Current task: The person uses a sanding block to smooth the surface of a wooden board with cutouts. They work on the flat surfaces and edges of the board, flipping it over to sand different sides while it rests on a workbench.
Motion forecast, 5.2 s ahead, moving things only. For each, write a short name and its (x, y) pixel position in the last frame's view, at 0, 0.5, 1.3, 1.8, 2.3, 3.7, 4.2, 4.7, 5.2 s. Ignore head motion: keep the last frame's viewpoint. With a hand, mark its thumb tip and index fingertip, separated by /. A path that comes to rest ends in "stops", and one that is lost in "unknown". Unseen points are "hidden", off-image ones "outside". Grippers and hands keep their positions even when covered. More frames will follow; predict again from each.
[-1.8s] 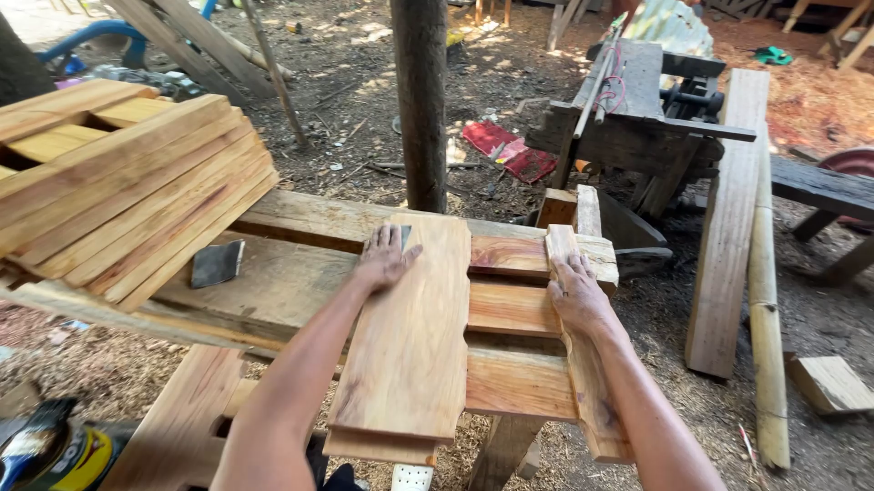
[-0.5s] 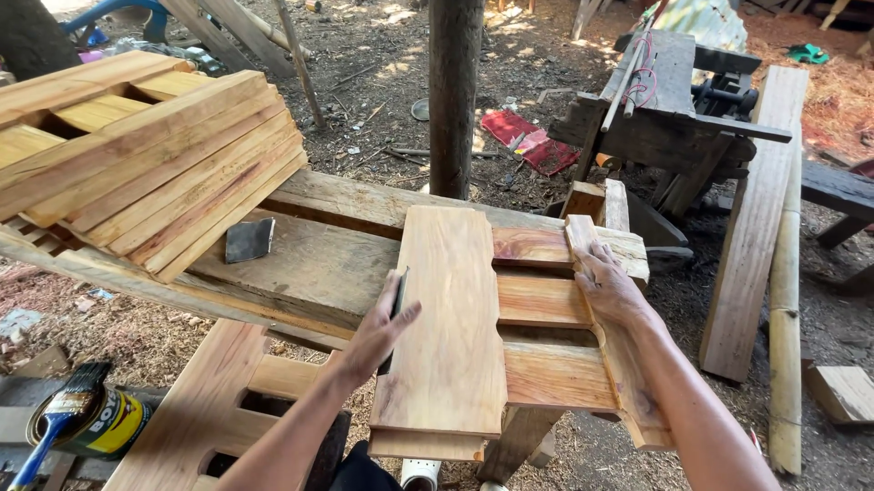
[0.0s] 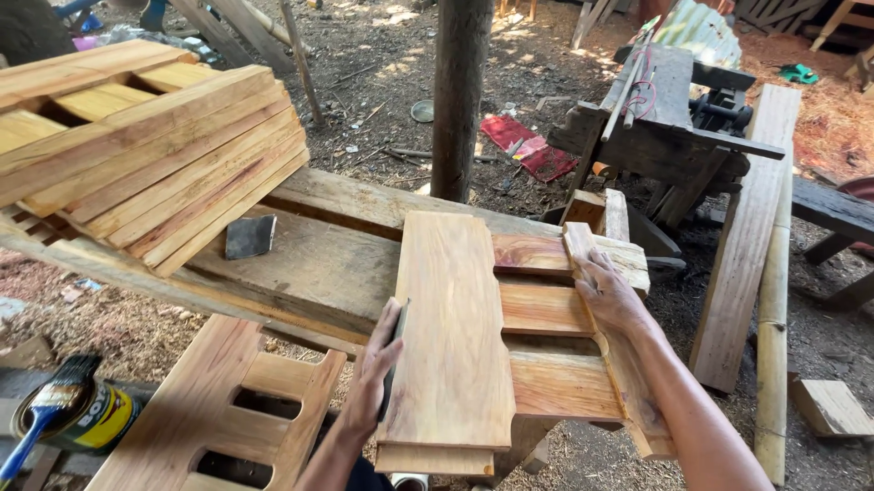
wooden panel with slats and notched rail: (494, 330) (497, 332) (489, 336) (415, 316) (415, 307) (425, 346) (420, 368) (440, 354) (440, 354)
gray sanding block: (397, 334) (400, 295) (383, 286) (299, 280) (296, 319) (284, 296) (344, 464) (302, 379) (334, 427)
left hand: (399, 345)/(391, 303) (392, 301)/(390, 264) (395, 283)/(376, 257) (311, 274)/(298, 252) (309, 311)/(289, 281) (293, 286)/(251, 272) (368, 457)/(296, 428) (324, 374)/(260, 358) (353, 419)/(283, 388)
right hand: (576, 282)/(576, 255) (575, 283)/(572, 254) (571, 285)/(563, 262) (485, 255)/(482, 233) (363, 292)/(397, 255) (348, 348)/(383, 283) (364, 371)/(385, 304) (371, 325)/(392, 272) (365, 329)/(387, 273)

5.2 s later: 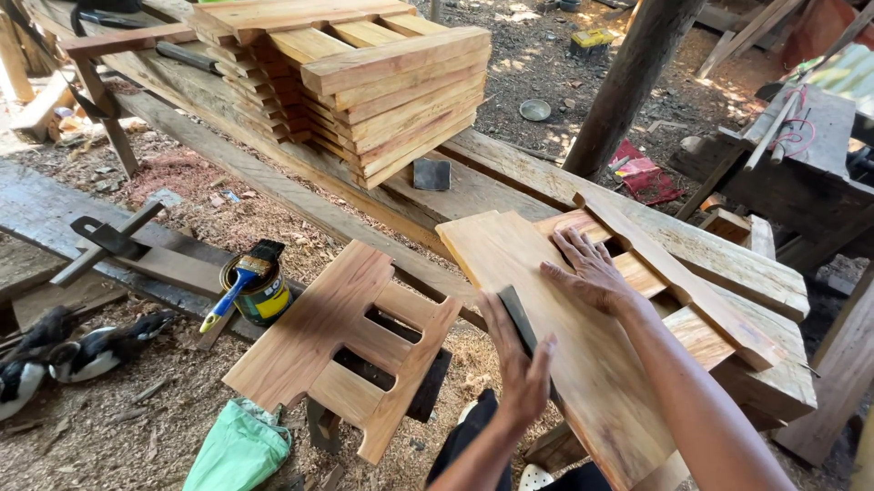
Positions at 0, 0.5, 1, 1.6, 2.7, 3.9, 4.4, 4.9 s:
wooden panel with slats and notched rail: (598, 308) (593, 309) (596, 311) (594, 309) (590, 309) (589, 302) (593, 289) (601, 300)
gray sanding block: (524, 331) (496, 298) (456, 236) (472, 246) (477, 255) (437, 208) (439, 200) (464, 212)
left hand: (543, 329)/(485, 291) (500, 308)/(470, 273) (463, 246)/(443, 223) (480, 260)/(457, 233) (484, 273)/(461, 242) (446, 205)/(422, 206) (452, 206)/(421, 207) (472, 219)/(440, 211)
right hand: (543, 268)/(557, 230) (541, 263)/(559, 227) (542, 265)/(560, 229) (546, 260)/(565, 227) (543, 264)/(565, 226) (539, 253)/(558, 220) (617, 468)/(608, 386) (624, 431)/(630, 365)

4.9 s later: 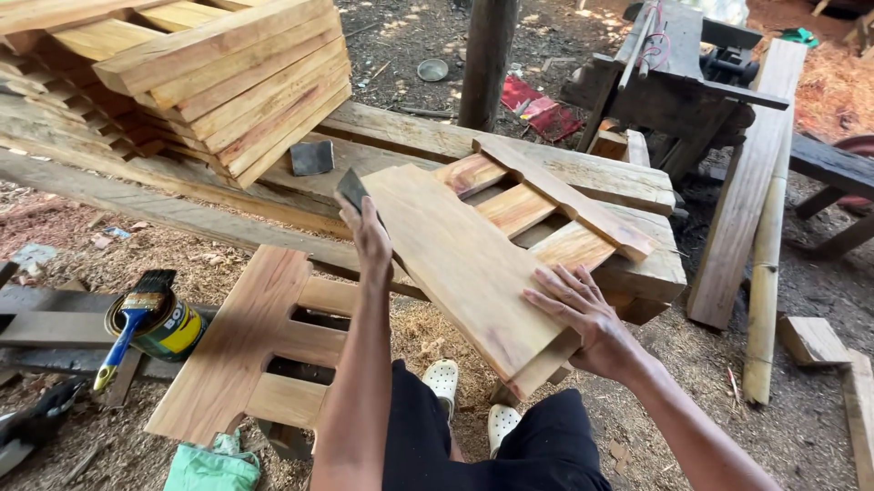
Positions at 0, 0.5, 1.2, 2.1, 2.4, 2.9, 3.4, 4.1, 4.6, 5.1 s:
wooden panel with slats and notched rail: (492, 243) (479, 228) (472, 222) (484, 219) (484, 221) (482, 222) (480, 227) (473, 231) (484, 224) (488, 222)
gray sanding block: (355, 194) (443, 253) (419, 228) (455, 238) (448, 228) (422, 227) (420, 229) (400, 240) (476, 241) (539, 248)
left hand: (363, 199)/(332, 199) (452, 285)/(426, 235) (428, 261)/(410, 208) (451, 279)/(437, 218) (435, 257)/(432, 205) (416, 248)/(407, 200) (426, 259)/(419, 212) (423, 255)/(396, 219) (491, 266)/(495, 230) (559, 270)/(577, 250)
right hand: (539, 354)/(525, 295) (521, 328)/(505, 268) (493, 315)/(484, 258) (507, 319)/(492, 266) (507, 322)/(493, 267) (498, 333)/(493, 276) (505, 319)/(483, 286) (500, 326)/(484, 289) (538, 329)/(534, 284) (609, 231)/(629, 204)

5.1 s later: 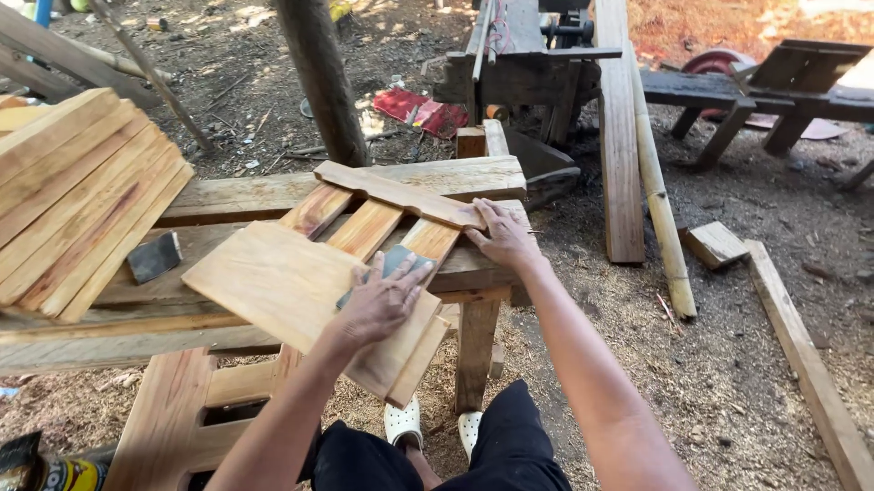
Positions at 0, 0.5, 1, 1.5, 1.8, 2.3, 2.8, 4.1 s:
gray sanding block: (392, 273) (404, 254) (407, 261) (423, 229) (397, 267) (409, 265) (437, 248) (406, 242)
left hand: (416, 289)/(431, 261) (420, 278)/(423, 245) (424, 280)/(422, 260) (441, 247)/(442, 227) (420, 292)/(422, 269) (428, 284)/(432, 263) (449, 259)/(446, 261) (426, 255)/(414, 261)

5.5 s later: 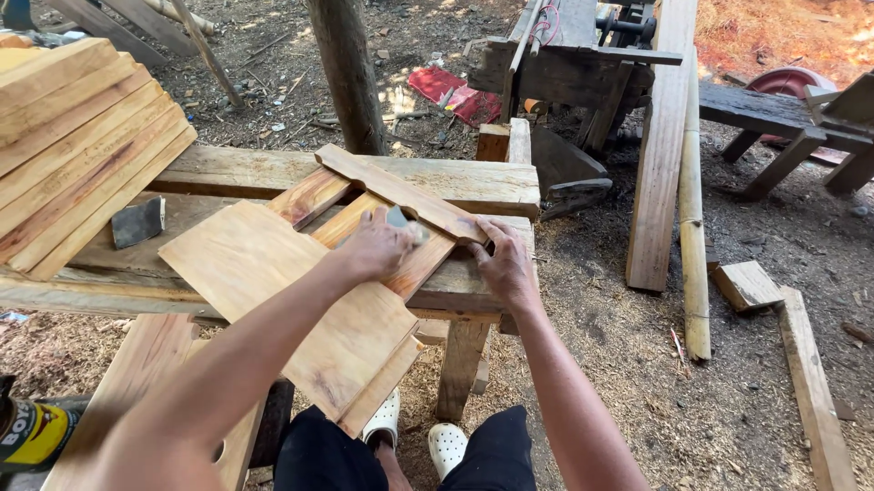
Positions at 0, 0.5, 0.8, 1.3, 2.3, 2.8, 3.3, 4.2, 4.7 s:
gray sanding block: (402, 225) (418, 228) (388, 272) (397, 270) (418, 258) (424, 235) (416, 233) (358, 266) (355, 210)
left hand: (401, 253)/(405, 251) (427, 252)/(430, 249) (400, 298)/(423, 275) (410, 287)/(430, 271) (417, 274)/(437, 272) (426, 259)/(430, 252) (415, 248)/(430, 247) (344, 284)/(352, 294) (369, 219)/(385, 217)

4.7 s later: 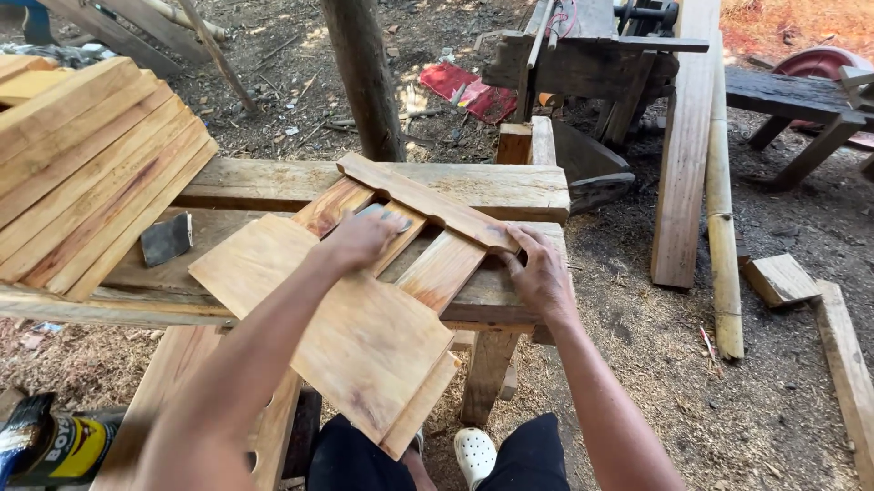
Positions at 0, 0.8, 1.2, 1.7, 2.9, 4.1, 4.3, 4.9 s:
gray sanding block: (371, 218) (379, 221) (383, 218) (382, 244) (350, 237) (340, 232) (349, 213) (384, 208)
left hand: (386, 227)/(402, 224) (391, 236)/(400, 240) (391, 237)/(404, 236) (384, 259)/(392, 266) (352, 254)/(355, 257) (344, 247)/(360, 246) (384, 213)/(392, 217) (388, 229)/(394, 231)

